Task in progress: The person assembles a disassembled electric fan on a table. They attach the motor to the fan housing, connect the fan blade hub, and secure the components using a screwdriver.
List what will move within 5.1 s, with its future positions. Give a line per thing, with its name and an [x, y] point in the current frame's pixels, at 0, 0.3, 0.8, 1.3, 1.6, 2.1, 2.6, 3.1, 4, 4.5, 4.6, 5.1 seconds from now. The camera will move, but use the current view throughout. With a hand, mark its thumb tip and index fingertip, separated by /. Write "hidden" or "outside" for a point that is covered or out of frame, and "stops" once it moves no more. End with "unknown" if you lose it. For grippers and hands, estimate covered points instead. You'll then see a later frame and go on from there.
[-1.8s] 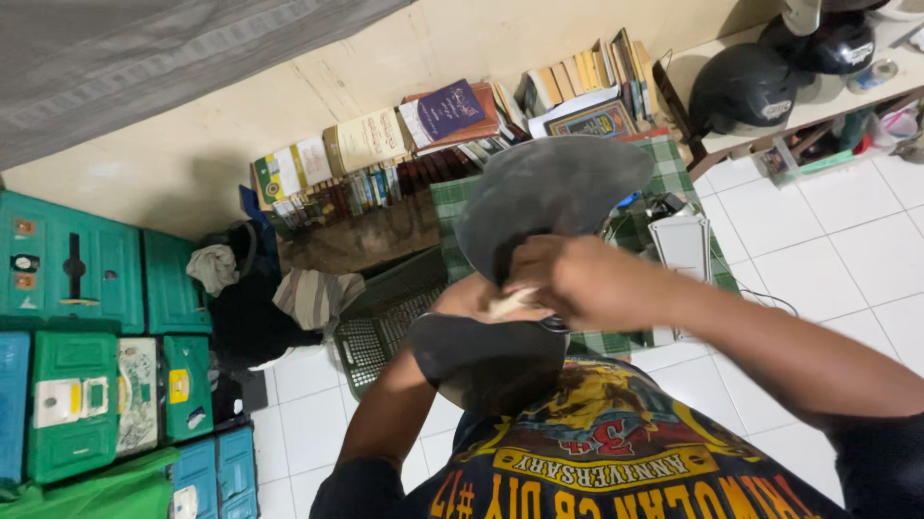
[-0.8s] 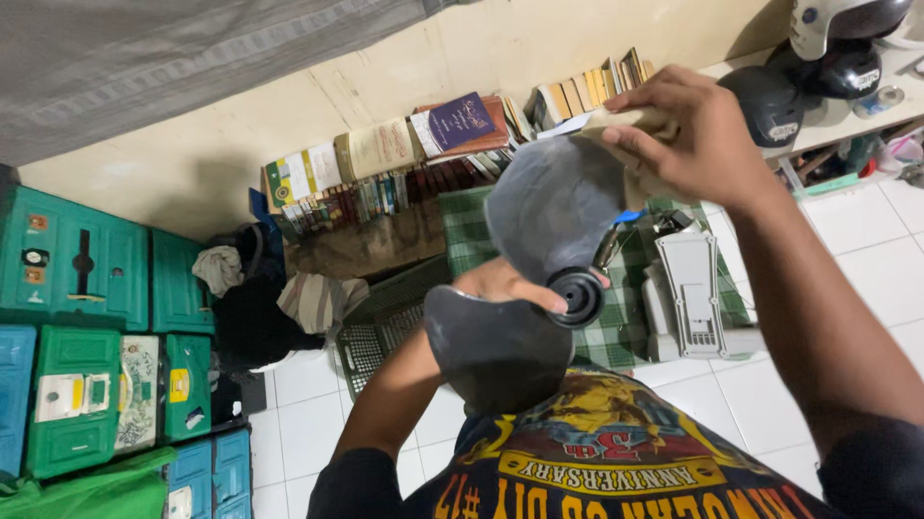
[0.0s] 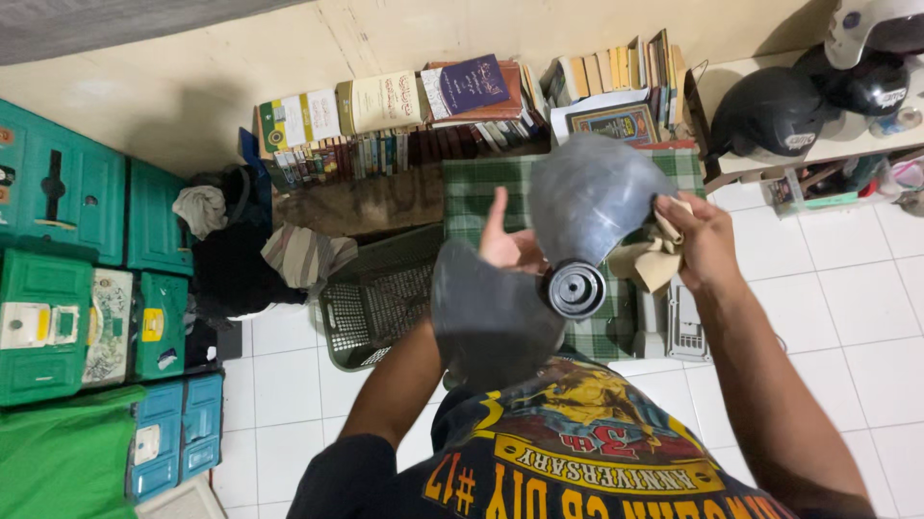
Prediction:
dark gray fan blade: [556, 274] [578, 257] [585, 293] [601, 317] [596, 309] [602, 312] [600, 312] [600, 306] [615, 304] [531, 255] [517, 244] [541, 230]
beige cloth: [653, 252] [656, 304] [660, 265] [564, 304] [580, 340] [597, 308] [629, 261] [654, 301] [618, 307] [751, 244] [730, 250] [597, 257]
left hand: [496, 195]/[576, 215] [425, 241]/[515, 196] [487, 293]/[548, 249] [485, 289]/[541, 279] [484, 288]/[560, 253] [491, 293]/[554, 276] [504, 285]/[574, 257] [509, 280]/[577, 268] [508, 250]/[590, 242] [403, 253]/[460, 212] [392, 254]/[444, 209] [440, 265]/[466, 209]
right hand: [668, 201]/[667, 199] [692, 253]/[680, 257] [662, 241]/[667, 220] [516, 332]/[508, 321] [540, 405]/[523, 400] [580, 311]/[556, 299] [626, 244]/[619, 223] [613, 359]/[582, 346] [571, 368]/[546, 369] [751, 213]/[757, 206] [732, 216]/[734, 211] [622, 237]/[614, 225]

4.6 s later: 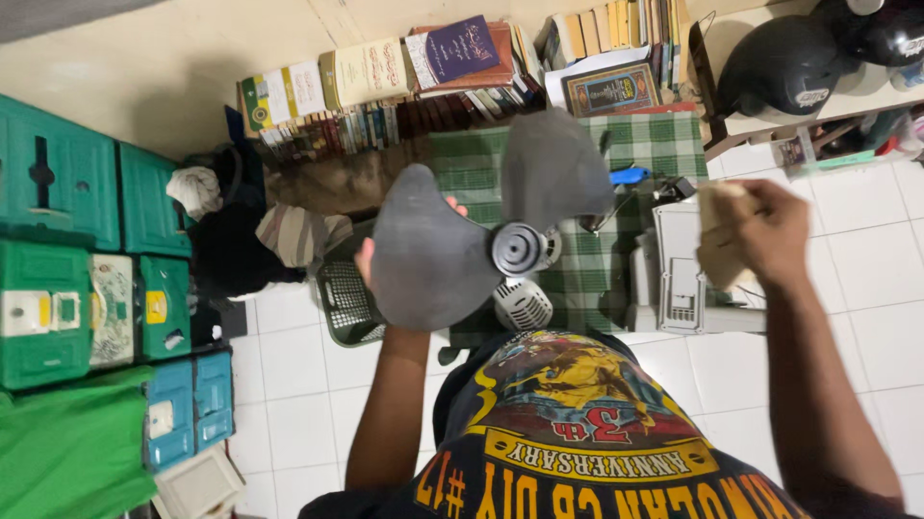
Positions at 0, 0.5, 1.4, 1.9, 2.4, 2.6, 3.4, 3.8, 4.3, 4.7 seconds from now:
dark gray fan blade: [498, 234] [516, 223] [441, 197] [435, 184] [441, 190] [436, 189] [390, 162] stops
beige cloth: [723, 231] [586, 240] [579, 261] [568, 250] [566, 247] [564, 247] [592, 151] [573, 140] stops
white vented motor cover: [523, 304] [523, 304] [523, 304] [523, 304] [523, 304] [523, 304] [475, 306] [469, 304] [460, 303] [459, 304]
flat gray plastic panel: [680, 268] [680, 268] [680, 268] [680, 268] [680, 268] [680, 268] [680, 268] [680, 268] [584, 197] [583, 224]
left hand: [368, 247]/[422, 197] [418, 259]/[446, 197] [402, 247]/[392, 241] [421, 252]/[405, 251] [425, 252]/[411, 257] [421, 260]/[406, 268] [486, 319]/[457, 269] [480, 312]/[439, 274] [481, 317]/[443, 274] [480, 320]/[446, 274]
right hand: [725, 197]/[727, 191] [611, 219]/[604, 207] [521, 240]/[526, 232] [528, 289]/[534, 269] [548, 273]/[560, 244] [558, 258]/[559, 246] [622, 164]/[627, 159] [623, 240]/[640, 252] [589, 257]/[590, 252] [585, 262]/[587, 253]

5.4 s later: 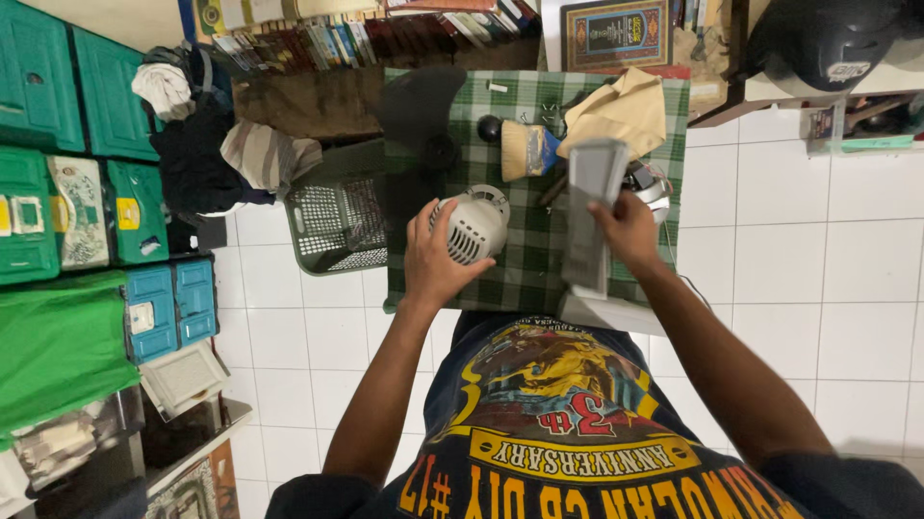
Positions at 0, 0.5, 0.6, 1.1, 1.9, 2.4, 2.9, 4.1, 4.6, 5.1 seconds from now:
white vented motor cover: [472, 229] [469, 110] [508, 76] [578, 75] [583, 101] stops
flat gray plastic panel: [592, 213] [511, 149] stops
fan motor with gray stand and cord: [614, 274] [614, 274] [614, 274] [595, 232] [662, 263] [736, 316] [734, 347] [705, 300] [642, 281] [597, 304]
left hand: [491, 264]/[455, 202] [487, 159]/[455, 76] [517, 125]/[492, 34] [561, 122]/[544, 44] [525, 240]/[523, 228] [533, 251]/[528, 248] [542, 244]/[540, 236] [613, 297]/[605, 239] [588, 265]/[537, 211] [574, 259]/[532, 213]
right hand: [592, 208]/[612, 216] [577, 200]/[589, 207] [588, 225]/[599, 231] [551, 243]/[573, 232] [598, 269]/[624, 269] [647, 330]/[683, 314] [652, 350]/[692, 348] [609, 289]/[621, 267] [542, 265]/[533, 249] [599, 243]/[615, 230]

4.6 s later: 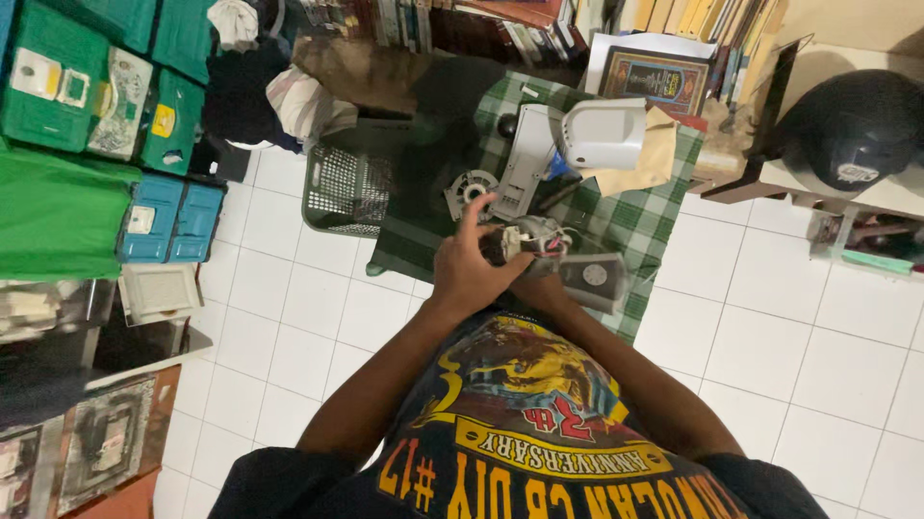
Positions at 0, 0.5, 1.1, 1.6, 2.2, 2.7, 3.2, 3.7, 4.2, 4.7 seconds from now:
fan motor with gray stand and cord: [549, 259] [514, 251] [506, 250] [507, 248] [513, 252] [511, 249] [511, 244] [503, 246] [505, 247] [514, 248]
left hand: [527, 261]/[495, 197] [518, 253]/[491, 200] [506, 245]/[486, 204] [509, 253]/[481, 200] [509, 258]/[490, 217] [513, 263]/[490, 218] [505, 262]/[493, 208] [477, 267]/[494, 212] [479, 258]/[487, 228] [482, 259]/[488, 230]
right hand: [497, 264]/[493, 246] [557, 260]/[574, 253] [556, 260]/[555, 232] [836, 241]/[814, 247] [586, 292]/[587, 281] [629, 285]/[625, 287] [517, 266]/[541, 207] [498, 274]/[528, 204] [503, 276]/[541, 213] [508, 274]/[544, 220]

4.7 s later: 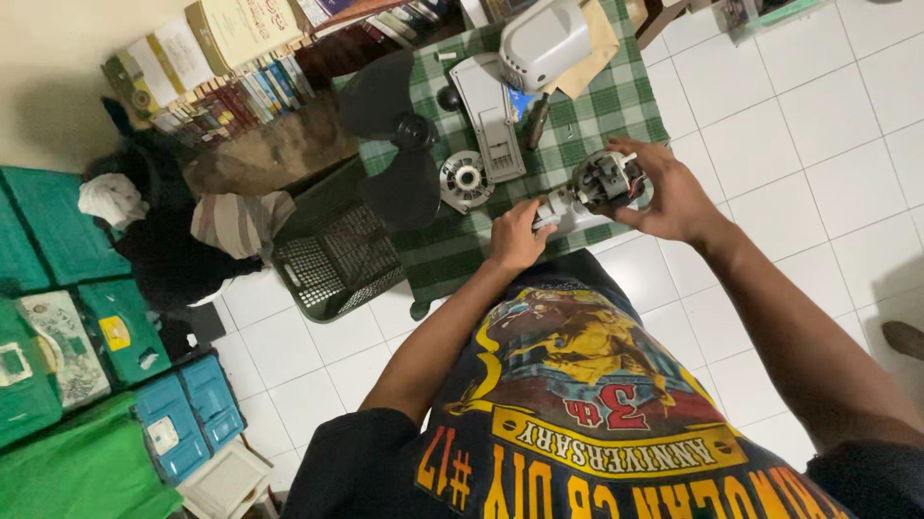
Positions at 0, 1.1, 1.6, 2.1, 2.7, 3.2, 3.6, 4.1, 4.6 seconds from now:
fan motor with gray stand and cord: [589, 195] [597, 212] [588, 197] [585, 184] [597, 189] [604, 178] [574, 204] [583, 202] [570, 194]
left hand: [555, 227]/[543, 200] [564, 238]/[559, 198] [555, 211]/[549, 186] [556, 193]/[546, 165] [621, 198]/[570, 147] [614, 178]/[573, 138] [534, 198]/[505, 173] [490, 207]/[484, 170] [532, 188]/[510, 158]
right hand: [610, 216]/[612, 149] [613, 255]/[648, 169] [657, 221]/[658, 178] [647, 198]/[645, 208] [639, 197]/[636, 209] [640, 156]/[655, 169] [665, 136]/[662, 123] [697, 180]/[678, 166] [623, 180]/[615, 125]

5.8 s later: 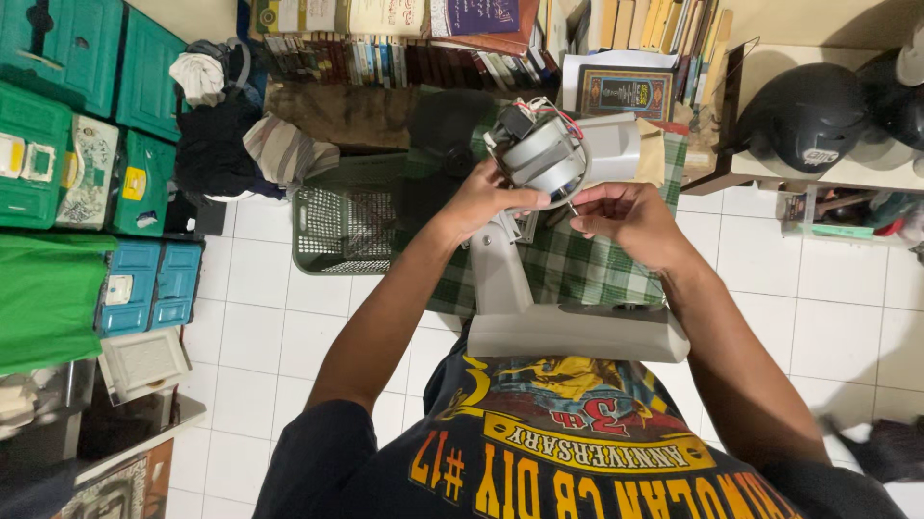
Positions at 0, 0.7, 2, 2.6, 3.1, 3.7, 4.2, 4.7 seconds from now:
white vented motor cover: [609, 148] [609, 148] [609, 148] [636, 131] [695, 154] [639, 280] [622, 277] [622, 254]
fan motor with gray stand and cord: [520, 252] [519, 249] [523, 256] [471, 289] [460, 322] [417, 329] [430, 339] [411, 314]
left hand: [540, 204]/[537, 164] [545, 214]/[543, 160] [540, 210]/[533, 162] [404, 215]/[419, 207] [368, 261]/[405, 252] [334, 254]/[378, 258] [364, 259]/[389, 257] [390, 260]/[367, 242]
right hand: [577, 225]/[574, 205] [573, 234]/[570, 200] [630, 163]/[633, 151] [606, 193]/[632, 115] [685, 177]/[687, 162] [667, 266]/[643, 265] [614, 266]/[642, 262] [635, 245]/[652, 252]

